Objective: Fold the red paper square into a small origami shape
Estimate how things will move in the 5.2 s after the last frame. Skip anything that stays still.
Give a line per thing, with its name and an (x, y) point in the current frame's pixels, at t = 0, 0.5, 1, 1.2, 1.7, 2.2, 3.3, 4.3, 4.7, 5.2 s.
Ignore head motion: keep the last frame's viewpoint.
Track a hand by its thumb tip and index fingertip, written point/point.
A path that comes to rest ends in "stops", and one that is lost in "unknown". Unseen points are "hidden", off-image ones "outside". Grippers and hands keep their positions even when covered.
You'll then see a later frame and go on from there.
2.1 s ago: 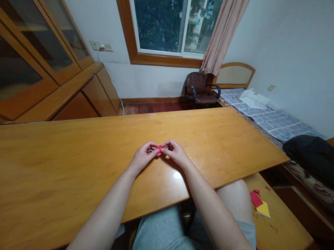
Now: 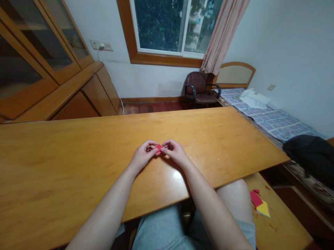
left hand: (159, 149)/(157, 147) (160, 150)/(159, 148) (159, 150)/(157, 145) (158, 149)/(156, 144) (159, 150)/(158, 146) (159, 150)/(158, 145) (156, 147)/(154, 138) (157, 150)/(160, 149) (157, 149)/(159, 149) (159, 150)/(157, 150)

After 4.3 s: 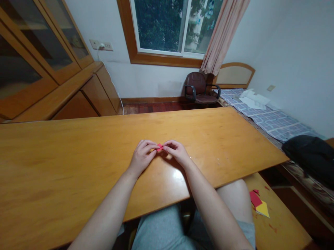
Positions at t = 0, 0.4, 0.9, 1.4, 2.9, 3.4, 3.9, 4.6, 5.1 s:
left hand: (157, 150)/(160, 149) (157, 149)/(158, 149) (158, 150)/(157, 150) (158, 149)/(157, 148) (155, 148)/(158, 148) (154, 148)/(157, 142) stops

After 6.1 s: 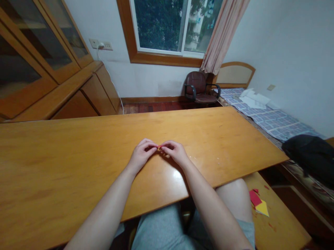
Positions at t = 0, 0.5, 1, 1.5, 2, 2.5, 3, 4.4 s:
left hand: (157, 148)/(158, 148) (158, 149)/(158, 148) (156, 146)/(155, 140) (158, 147)/(157, 143) (157, 146)/(157, 144) (159, 150)/(158, 149) (158, 149)/(158, 149) (158, 148)/(158, 145)

